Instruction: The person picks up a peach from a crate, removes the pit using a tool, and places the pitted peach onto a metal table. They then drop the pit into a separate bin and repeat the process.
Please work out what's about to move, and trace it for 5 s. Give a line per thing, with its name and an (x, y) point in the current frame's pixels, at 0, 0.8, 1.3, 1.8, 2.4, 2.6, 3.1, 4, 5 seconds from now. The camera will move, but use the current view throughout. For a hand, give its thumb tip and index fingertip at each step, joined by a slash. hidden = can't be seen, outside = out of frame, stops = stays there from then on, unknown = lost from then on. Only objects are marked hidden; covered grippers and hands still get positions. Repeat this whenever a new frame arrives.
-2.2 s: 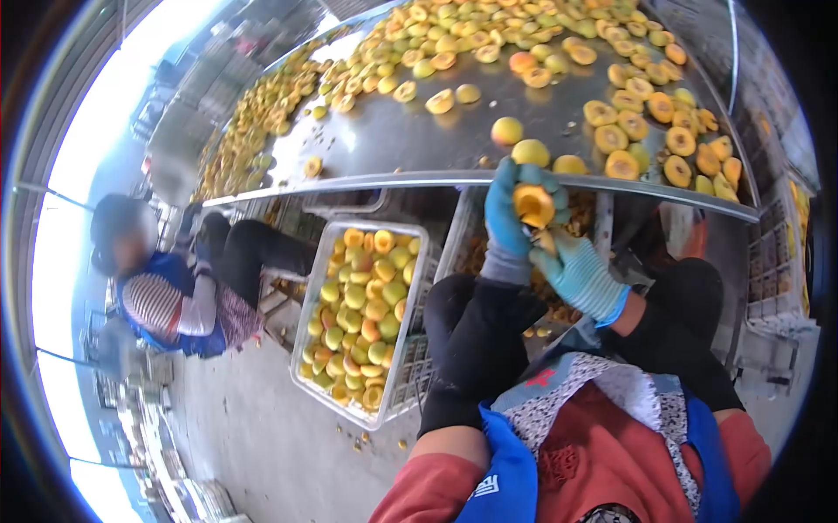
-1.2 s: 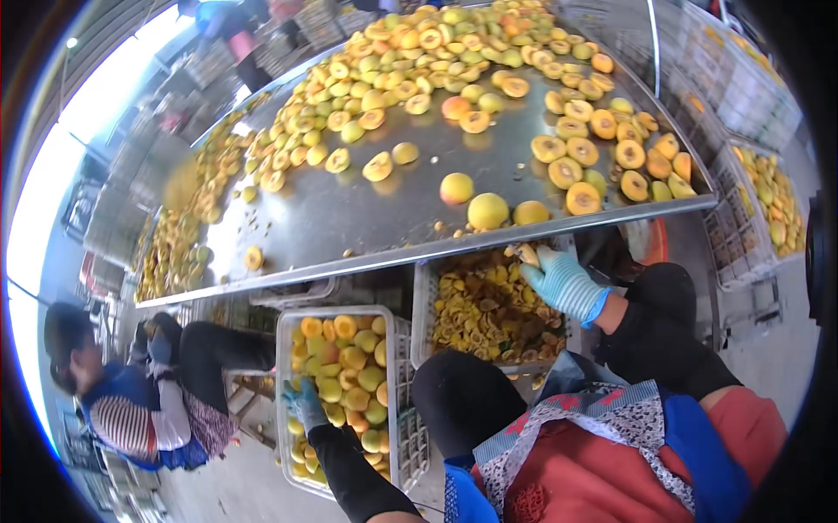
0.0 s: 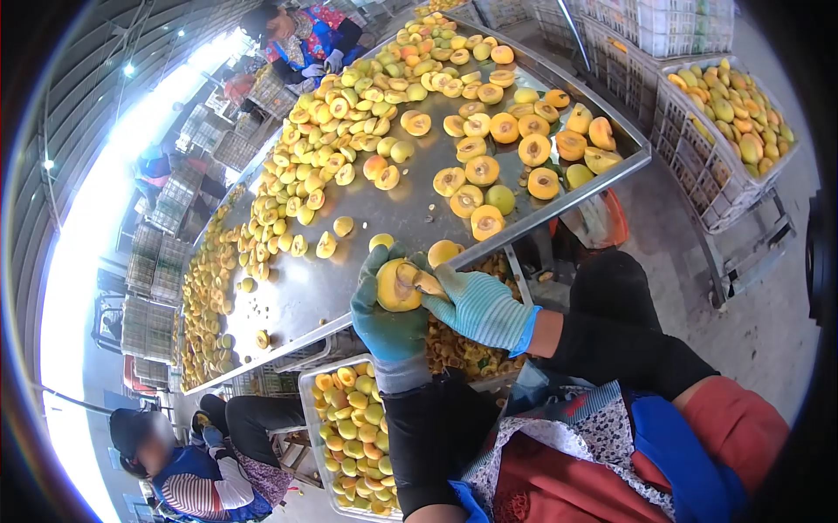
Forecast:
wooden-handled pitting tool: (423, 281) (423, 310) (425, 332) (426, 333) (436, 336) (442, 336) (477, 315) (463, 336) (436, 292)
large yellow peach half: (398, 284) (406, 304) (411, 314) (411, 318) (423, 315) (425, 309) (300, 374) hidden hidden
left hand: (367, 279)/(381, 249) (373, 294)/(388, 279) (385, 299)/(407, 295) (375, 307)/(397, 308) (389, 296)/(417, 301) (391, 292)/(420, 294) (265, 384)/(270, 366) (360, 471)/(344, 473) (392, 243)/(383, 229)
right hand: (427, 302)/(440, 280) (427, 329)/(434, 313) (420, 355)/(426, 357) (428, 364)/(431, 367) (435, 360)/(441, 359) (440, 354)/(442, 350) (480, 327)/(486, 308) (468, 347)/(475, 329) (443, 308)/(449, 290)

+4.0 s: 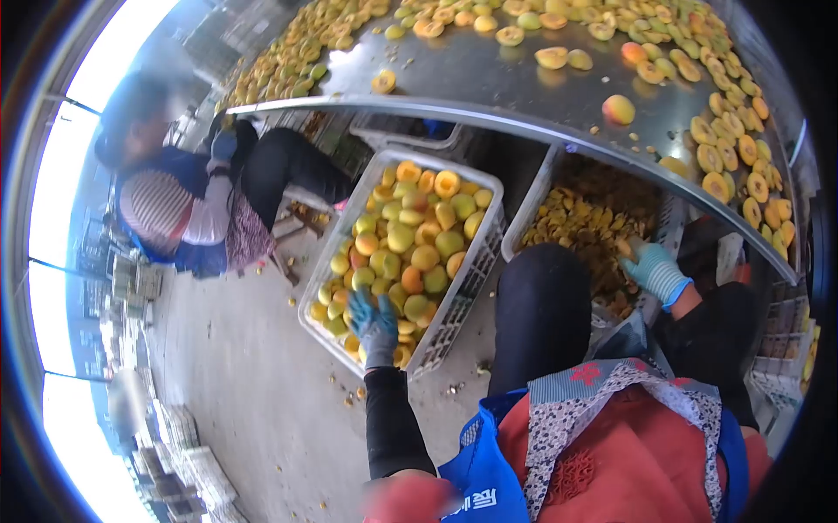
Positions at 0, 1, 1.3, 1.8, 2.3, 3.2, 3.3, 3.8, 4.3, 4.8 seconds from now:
wooden-handled pitting tool: (625, 247) (698, 197) (720, 175) (713, 191) (689, 205) (666, 207) (664, 212) (668, 216) (659, 219) (648, 236)
red-blushed yellow peach half: (618, 111) (628, 109) (669, 139) (685, 168) (682, 179) (655, 184) (655, 188) (655, 192) (656, 193) (612, 154)
left hand: (384, 296)/(359, 286) (658, 120)/(649, 102) (704, 106)/(704, 118) (718, 141)/(717, 137) (715, 128)/(722, 155) (679, 142)/(687, 170) (686, 152)/(683, 180) (680, 151)/(687, 184) (677, 150)/(685, 185) (613, 104)/(636, 127)
right hand: (624, 260)/(634, 251) (700, 215)/(700, 206) (719, 192)/(718, 179) (709, 207)/(708, 195) (688, 216)/(678, 212) (664, 221)/(652, 224) (665, 225)/(659, 230) (666, 232)/(654, 231) (655, 238)/(642, 225) (651, 261)/(647, 253)

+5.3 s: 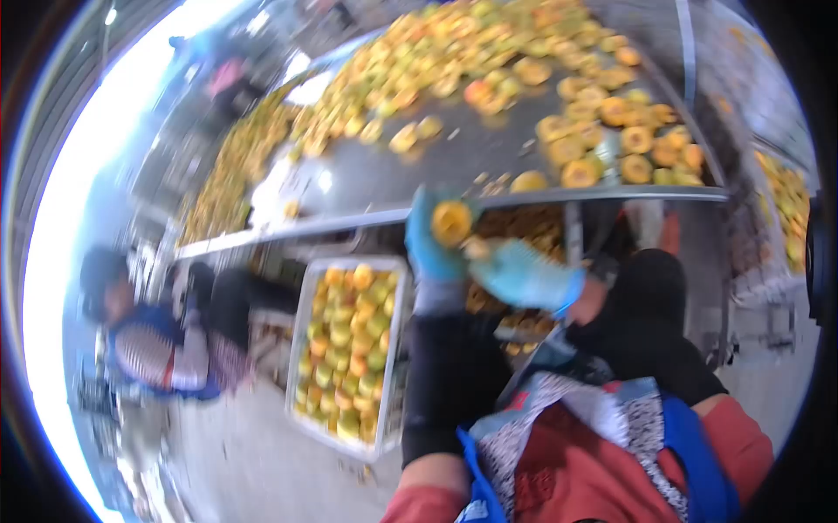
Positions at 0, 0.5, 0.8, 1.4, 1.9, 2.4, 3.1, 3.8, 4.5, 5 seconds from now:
wooden-handled pitting tool: (475, 247) (518, 256) (515, 248) (494, 247) (526, 226) (529, 177) (508, 215) (501, 248) (504, 245) (508, 250)
red-blushed yellow peach half: (452, 222) (326, 296) (311, 291) hidden hidden hidden hidden hidden hidden hidden
yellow peach half: (405, 137) (405, 137) (405, 137) (405, 137) (408, 138) (494, 158) (495, 196) (497, 219) (490, 223) (487, 222)
left hand: (419, 197)/(438, 200) (331, 291)/(330, 290) (318, 281)/(313, 283) (308, 296)/(298, 294) (409, 128)/(402, 129) (480, 138)/(487, 132) (463, 172)/(485, 170) (483, 184)/(501, 206) (476, 188)/(497, 209) (472, 187)/(503, 207)
right hand: (472, 268)/(474, 260) (521, 269)/(532, 263) (513, 263)/(522, 254) (496, 263)/(509, 253) (527, 241)/(540, 232) (525, 195)/(536, 183) (506, 233)/(518, 222) (496, 261)/(496, 265) (499, 263)/(513, 277) (498, 264)/(505, 257)

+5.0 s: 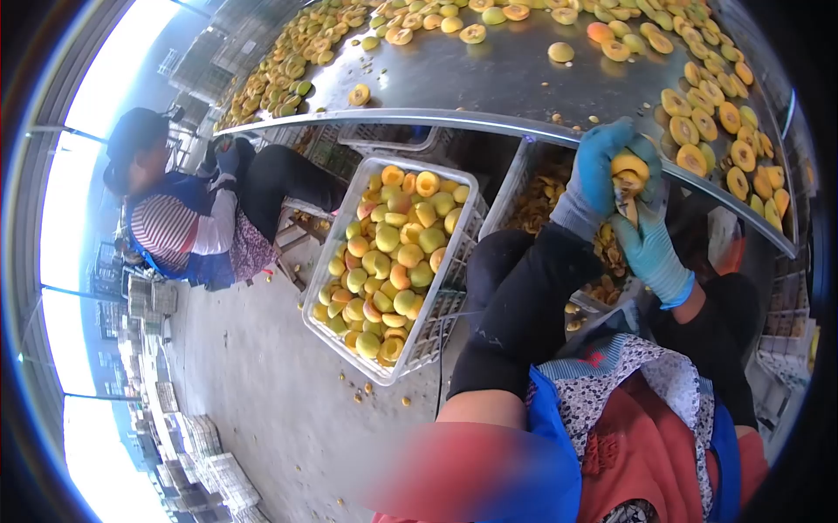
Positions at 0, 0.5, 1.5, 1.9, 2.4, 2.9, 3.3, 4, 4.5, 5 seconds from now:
wooden-handled pitting tool: (627, 207) (615, 197) (623, 195) (632, 208) (684, 204) (669, 166) (645, 174) (635, 190) (639, 197) (646, 215)
yellow peach half: (630, 169) (604, 148) hidden hidden hidden hidden hidden hidden hidden hidden
wide yellow-orange peach half: (676, 103) (676, 103) (676, 103) (676, 103) (664, 87) (669, 142) (655, 150) (662, 165) (667, 173) (658, 193)
left hand: (622, 123)/(646, 160) (573, 102)/(597, 113) (373, 208)/(360, 204) (638, 74)/(623, 49) (670, 85)/(661, 73) (642, 97)/(665, 106) (618, 103)/(653, 118) (633, 119)/(663, 138) (652, 125)/(668, 147) (663, 150)/(666, 185)
right hand: (615, 218)/(618, 213) (606, 215)/(610, 211) (622, 208)/(626, 210) (634, 226)/(639, 228) (684, 221)/(682, 210) (666, 182)/(673, 178) (640, 189)/(649, 180) (629, 204)/(635, 194) (631, 214)/(619, 218) (641, 227)/(628, 237)

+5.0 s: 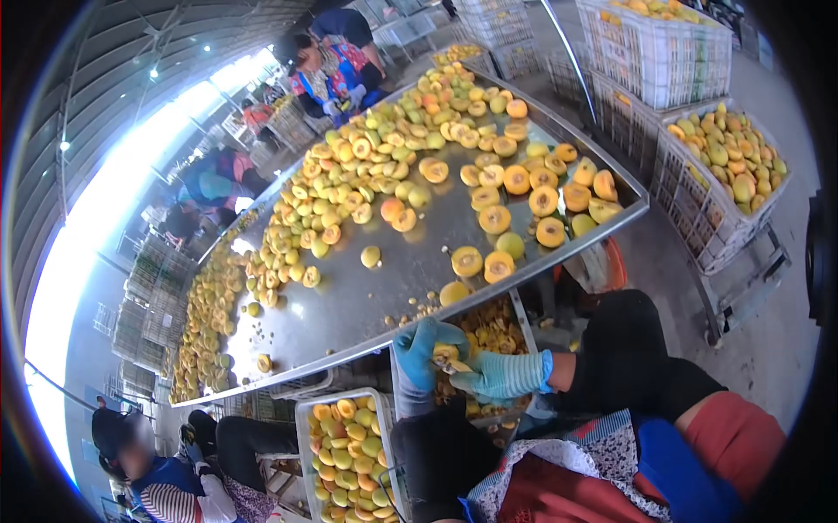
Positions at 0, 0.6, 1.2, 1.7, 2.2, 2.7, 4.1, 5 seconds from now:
wooden-handled pitting tool: (456, 366) (459, 367) (438, 368) (481, 363) (477, 374) (460, 372) (436, 350) (441, 347)
wide yellow-orange peach half: (445, 353) (439, 357) (424, 352) (357, 358) hidden hidden hidden hidden
round yellow-orange peach half: (467, 261) (467, 261) (467, 261) (467, 261) (467, 261) (467, 261) (418, 343) (421, 347)
left hand: (429, 322)/(453, 338) (419, 325)/(450, 336) (396, 325)/(433, 336) (320, 343)/(345, 331) (341, 515)/(332, 518) (337, 354)/(330, 335) (379, 331)/(414, 317) (387, 339)/(414, 318)
right hand: (453, 381)/(456, 388) (460, 389)/(464, 392) (439, 384)/(459, 399) (481, 377)/(492, 363) (478, 388)/(480, 377) (469, 383)/(478, 371) (436, 366)/(440, 352) (441, 364)/(450, 352)

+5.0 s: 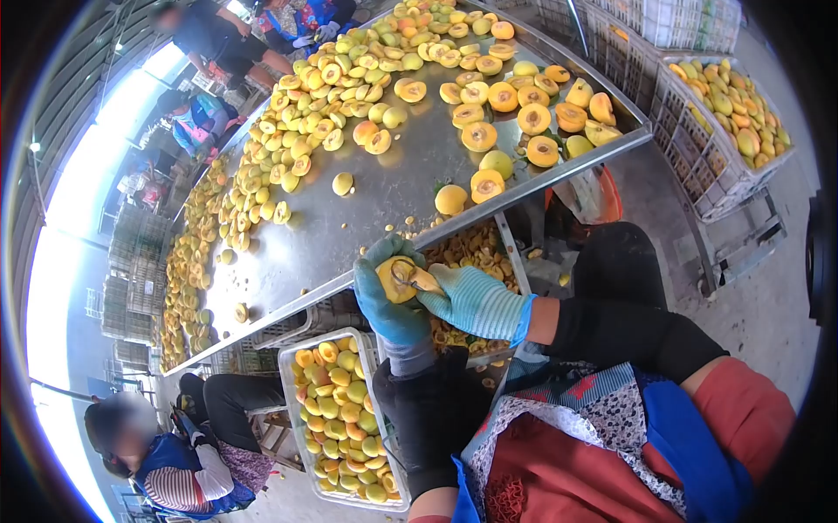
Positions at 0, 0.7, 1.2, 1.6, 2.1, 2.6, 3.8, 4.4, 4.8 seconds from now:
wooden-handled pitting tool: (422, 278) (420, 300) (431, 299) (434, 302) (430, 309) (435, 314) (445, 303) (351, 324) (353, 342)
round yellow-orange peach half: (398, 278) (401, 291) (414, 288) (418, 292) (412, 300) (425, 292) (307, 323) (333, 335) (341, 327)
left hand: (357, 270)/(388, 244) (363, 268)/(403, 269) (382, 259)/(417, 266) (389, 262)/(424, 271) (381, 272)/(422, 278) (404, 267)/(426, 275) (271, 309)/(290, 302) (331, 326)/(322, 308) (335, 323)/(331, 307)
right hand: (423, 298)/(433, 284) (420, 327)/(426, 335) (422, 321)/(435, 324) (432, 328)/(452, 340) (428, 335)/(445, 350) (431, 332)/(459, 343) (445, 314)/(454, 301) (362, 339)/(346, 311) (353, 361)/(343, 339)

